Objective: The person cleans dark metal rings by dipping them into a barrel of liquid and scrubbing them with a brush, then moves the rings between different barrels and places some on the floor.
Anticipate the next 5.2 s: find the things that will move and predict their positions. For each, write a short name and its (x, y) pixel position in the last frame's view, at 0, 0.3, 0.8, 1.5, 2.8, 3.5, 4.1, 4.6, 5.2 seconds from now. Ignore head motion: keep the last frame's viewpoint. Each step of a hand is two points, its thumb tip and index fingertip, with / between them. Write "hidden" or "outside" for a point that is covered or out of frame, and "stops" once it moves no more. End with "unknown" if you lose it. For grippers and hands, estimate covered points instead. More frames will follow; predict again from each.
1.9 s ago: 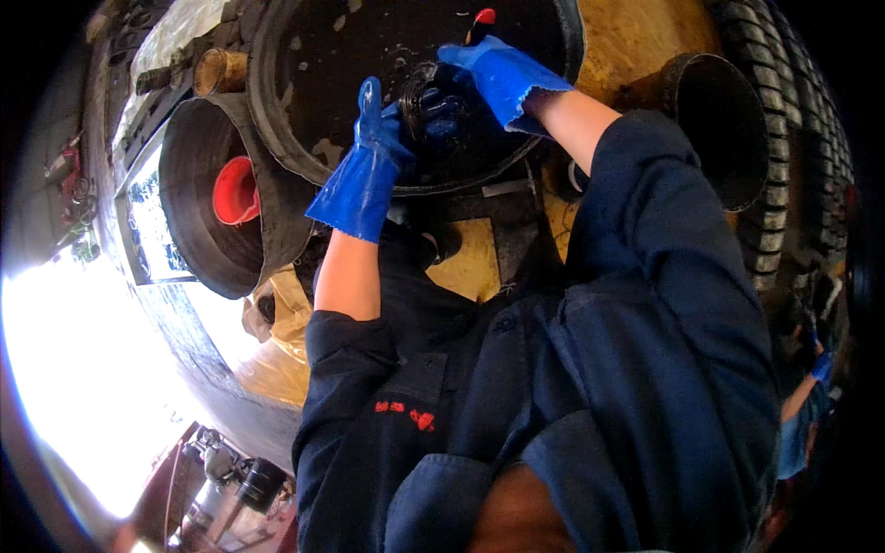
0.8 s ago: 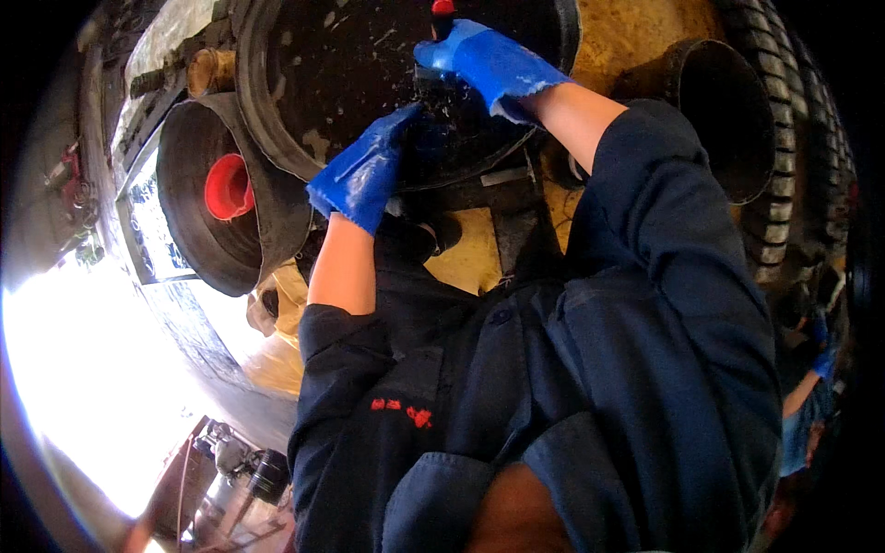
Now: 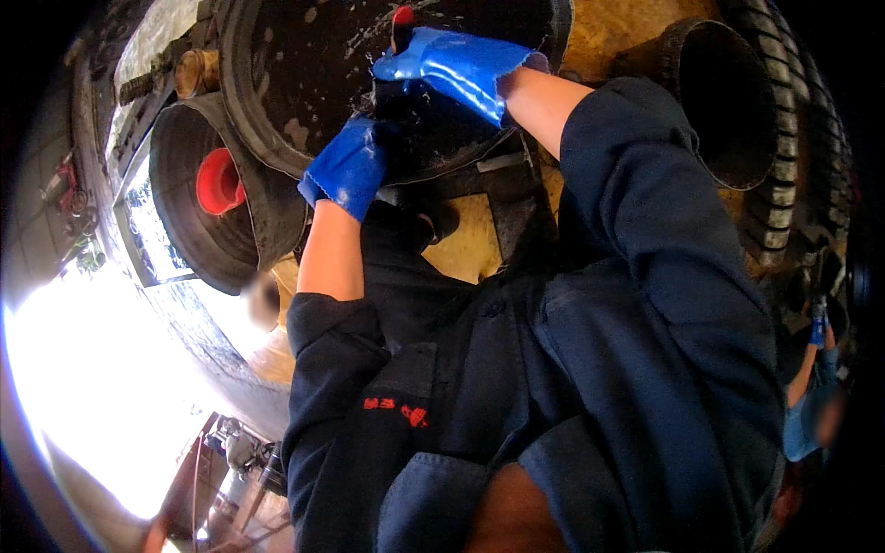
bunch of dark metal rings: (390, 113) (388, 108) (390, 113) (408, 93) (407, 106) (415, 98) (398, 106) (409, 100) (411, 90)
brush with red-tipped handle: (396, 58) (396, 42) (395, 56) (429, 32) (431, 38) (444, 14) (410, 34) (437, 44) (430, 17)
left hand: (381, 113)/(400, 110) (388, 106)/(407, 103) (399, 108)/(416, 105) (423, 92)/(437, 92) (418, 108)/(425, 96) (431, 117)/(432, 108) (416, 101)/(421, 90) (421, 98)/(427, 87) (427, 110)/(431, 90)
right hand: (371, 70)/(390, 68) (375, 62)/(394, 53) (383, 70)/(404, 64) (417, 46)/(416, 53) (415, 56)/(430, 51) (426, 21)/(437, 17) (398, 59)/(408, 40) (422, 53)/(437, 52) (411, 18)/(428, 17)

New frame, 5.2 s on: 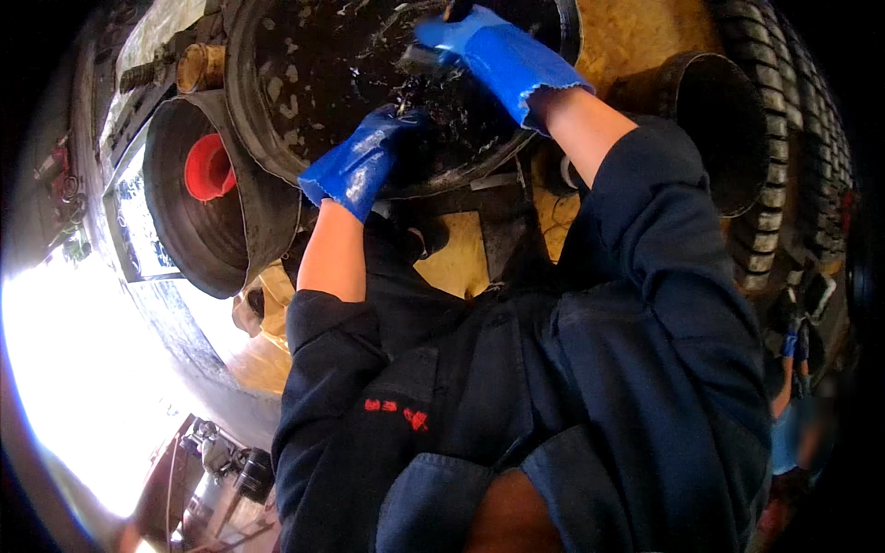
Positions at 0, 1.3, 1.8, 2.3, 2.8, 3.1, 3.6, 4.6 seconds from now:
bunch of dark metal rings: (409, 108) (400, 110) (392, 115) (388, 122) (408, 124) (400, 105) (389, 119) (343, 103)
brush with red-tipped handle: (431, 36) (427, 65) (407, 60) (393, 65) (440, 57) (429, 65) (404, 62) (435, 26)
left hand: (424, 129)/(429, 109) (418, 118)/(424, 103) (415, 134)/(420, 122) (416, 138)/(419, 123) (415, 147)/(418, 130) (417, 130)/(418, 111) (410, 121)/(414, 108) (311, 110)/(325, 91)
right hand: (414, 35)/(429, 35) (408, 65)/(418, 68) (384, 70)/(396, 69) (380, 77)/(395, 69) (424, 72)/(436, 74) (415, 67)/(421, 69) (386, 66)/(397, 63) (412, 51)/(425, 51)

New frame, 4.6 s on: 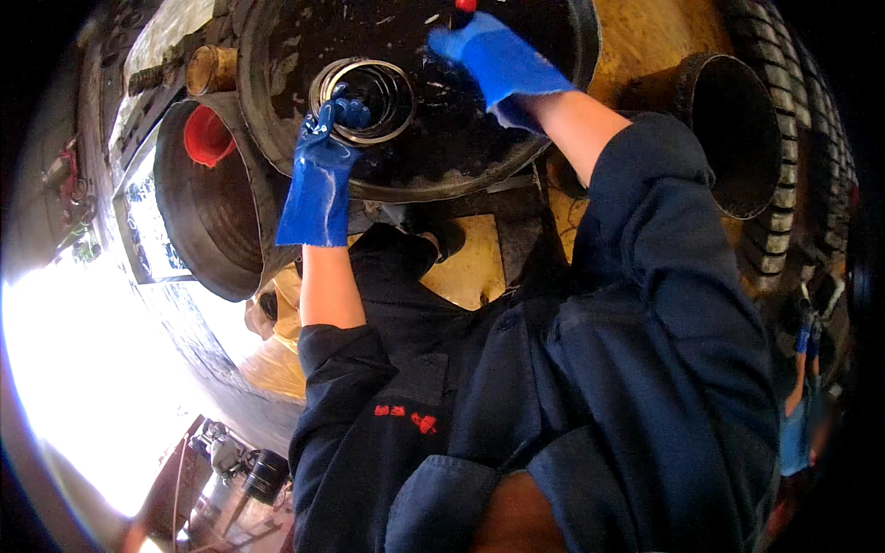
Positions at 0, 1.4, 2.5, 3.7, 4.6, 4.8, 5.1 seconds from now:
bunch of dark metal rings: (362, 101) (428, 107) (431, 105) (437, 114) (421, 108) (413, 119) (422, 112)
brush with red-tipped handle: (456, 25) (458, 65) (464, 50) (457, 44) (450, 38) (422, 69) (457, 61)
left hand: (329, 107)/(343, 89) (431, 115)/(411, 94) (429, 109)/(441, 99) (448, 120)/(459, 115) (432, 128)/(435, 110) stops
right hand: (433, 50)/(446, 50) (463, 83)/(438, 83) (450, 53)/(462, 52) (441, 55)/(455, 61) (430, 69)/(438, 51) (409, 73)/(424, 63) (439, 71)/(448, 67)

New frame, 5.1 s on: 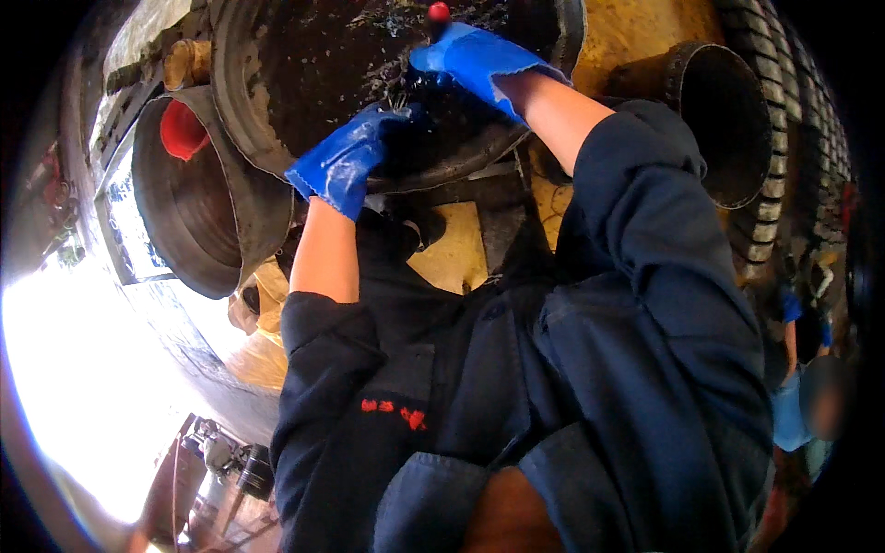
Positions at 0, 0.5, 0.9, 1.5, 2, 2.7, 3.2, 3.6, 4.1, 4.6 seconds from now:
brush with red-tipped handle: (434, 47) (442, 7) (407, 51) (412, 36) (424, 48) (411, 51) (411, 46) (438, 50) (445, 6) (435, 34)
left hand: (406, 111)/(407, 94) (415, 98)/(426, 89) (399, 117)/(409, 95) (408, 112)/(410, 93) (421, 106)/(428, 87) (384, 105)/(383, 91) (394, 101)/(394, 86) (404, 102)/(404, 88) (419, 106)/(426, 92) unknown
right hand: (415, 57)/(425, 53) (427, 8)/(440, 12) (383, 62)/(401, 57) (399, 48)/(419, 39) (409, 51)/(427, 58) (390, 62)/(406, 58) (393, 57)/(411, 48) (413, 64)/(427, 68) (415, 10)/(429, 7) (413, 45)/(429, 45)

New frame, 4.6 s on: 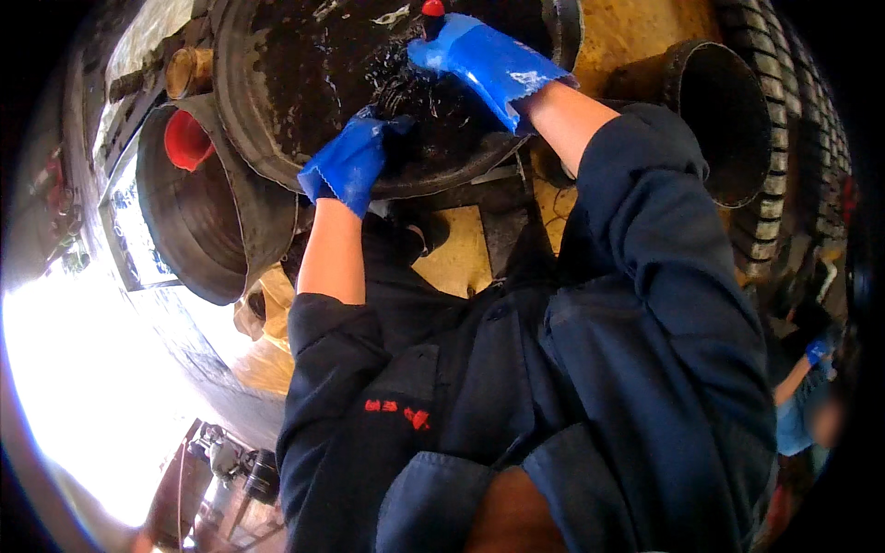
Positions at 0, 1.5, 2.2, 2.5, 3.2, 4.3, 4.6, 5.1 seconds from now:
bunch of dark metal rings: hidden (393, 99) (368, 81) (330, 82) (323, 85) (332, 94) (379, 97) (408, 89)
brush with red-tipped handle: (430, 41) (424, 39) (434, 37) (368, 1) (389, 37) (388, 27) (428, 15) (434, 4)
right hand: (408, 54)/(424, 53) (392, 46)/(408, 46) (416, 48)/(428, 56) (361, 6)/(370, 14) (396, 58)/(375, 52) (400, 54)/(377, 57) (404, 6)/(400, 7) (421, 6)/(425, 11)

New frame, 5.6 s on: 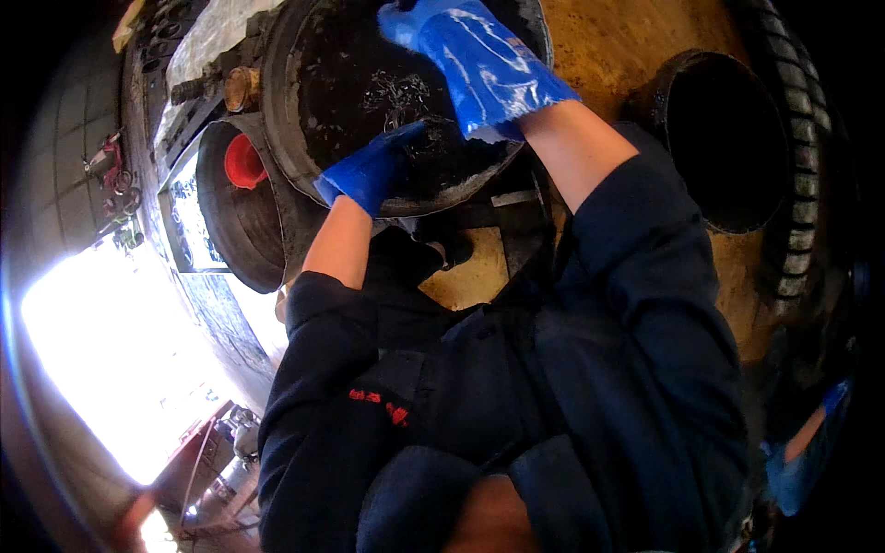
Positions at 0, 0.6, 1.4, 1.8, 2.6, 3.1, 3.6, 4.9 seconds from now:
brush with red-tipped handle: (398, 14) (393, 9) (399, 9) (400, 12) (402, 11) (404, 2) (401, 2) (421, 4)
right hand: (388, 6)/(412, 10) (387, 9)/(408, 9) (398, 3)/(413, 8) (399, 5)/(417, 9) (397, 7)/(418, 11) (400, 7)/(419, 11) (389, 20)/(409, 15) (405, 16)/(427, 18)

